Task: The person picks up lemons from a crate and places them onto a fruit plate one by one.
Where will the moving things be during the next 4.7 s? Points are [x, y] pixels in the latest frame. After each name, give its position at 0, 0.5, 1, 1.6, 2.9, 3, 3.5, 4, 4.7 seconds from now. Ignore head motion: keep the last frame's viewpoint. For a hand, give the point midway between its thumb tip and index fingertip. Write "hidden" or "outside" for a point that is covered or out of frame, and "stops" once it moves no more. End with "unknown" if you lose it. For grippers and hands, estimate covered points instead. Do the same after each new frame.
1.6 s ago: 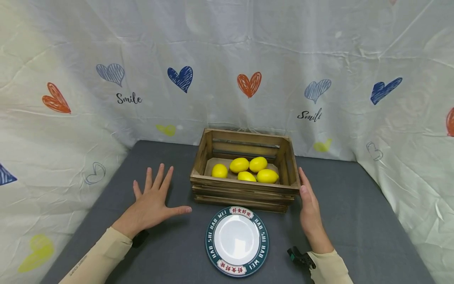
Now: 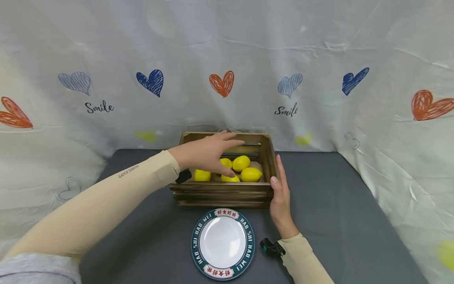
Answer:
yellow lemon: [251, 174] [251, 174] [258, 177] [257, 177] [215, 197] [213, 206] [215, 229] [217, 234] [213, 229]
left hand: [238, 159] [254, 174] [257, 179] [253, 178] [215, 202] [215, 210] [213, 234] [215, 238] [223, 228]

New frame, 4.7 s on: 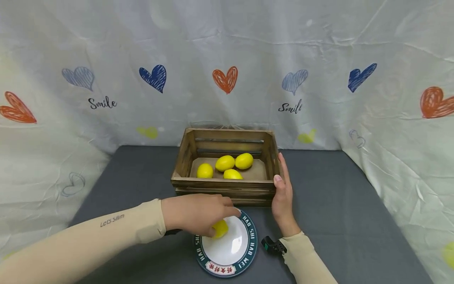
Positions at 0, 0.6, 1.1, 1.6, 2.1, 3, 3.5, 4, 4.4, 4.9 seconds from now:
yellow lemon: [244, 161] [244, 161] [244, 161] [249, 164] [249, 167] [237, 161] [234, 181] [241, 211] [242, 226] [239, 224]
left hand: [225, 226] [246, 176] [250, 163] [250, 166] [251, 170] [239, 167] [237, 189] [244, 218] [244, 232] [242, 230]

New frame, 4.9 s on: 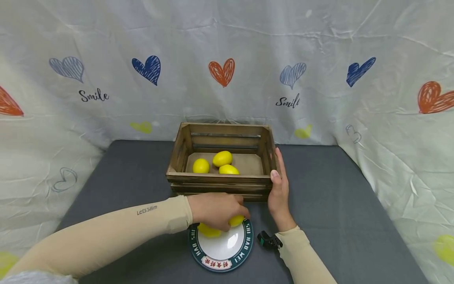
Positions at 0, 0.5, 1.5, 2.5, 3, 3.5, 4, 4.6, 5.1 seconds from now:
yellow lemon: [236, 219] [233, 219] [227, 209] stops
yellow lemon: [222, 159] [222, 159] [222, 159] [222, 159] [224, 159] [228, 159] [227, 154] [226, 162] [234, 181]
left hand: [239, 225] [235, 225] [234, 210] [228, 155] [229, 159] [229, 160] [228, 158] [229, 165] [236, 184]

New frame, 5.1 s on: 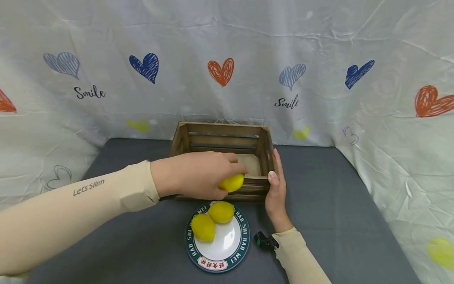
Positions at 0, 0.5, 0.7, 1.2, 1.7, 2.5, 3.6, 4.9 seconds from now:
yellow lemon: [232, 181] [242, 213] [243, 223] [242, 234] [241, 234] [236, 230] stops
left hand: [235, 185] [244, 216] [244, 226] [241, 237] [240, 238] [245, 218] [232, 169] [229, 171]

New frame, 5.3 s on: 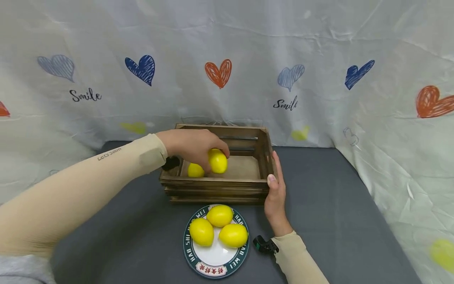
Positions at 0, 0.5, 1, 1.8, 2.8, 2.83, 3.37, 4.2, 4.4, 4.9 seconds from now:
yellow lemon: [218, 161] [201, 166] [201, 211] [214, 262] [212, 262] [212, 263] [209, 255] stops
left hand: [219, 166] [203, 172] [200, 216] [213, 261] [215, 262] [215, 261] [221, 216] [212, 162] [211, 164] [201, 172]

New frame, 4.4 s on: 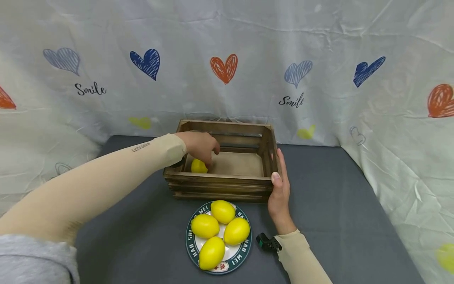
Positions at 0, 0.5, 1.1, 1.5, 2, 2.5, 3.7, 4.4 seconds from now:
yellow lemon: [199, 166] [199, 166] [203, 166] [212, 156] [220, 161] [230, 199] [234, 261] hidden
left hand: [215, 160] [205, 169] [210, 167] [214, 160] [223, 167] [232, 208] [233, 268] [231, 264]

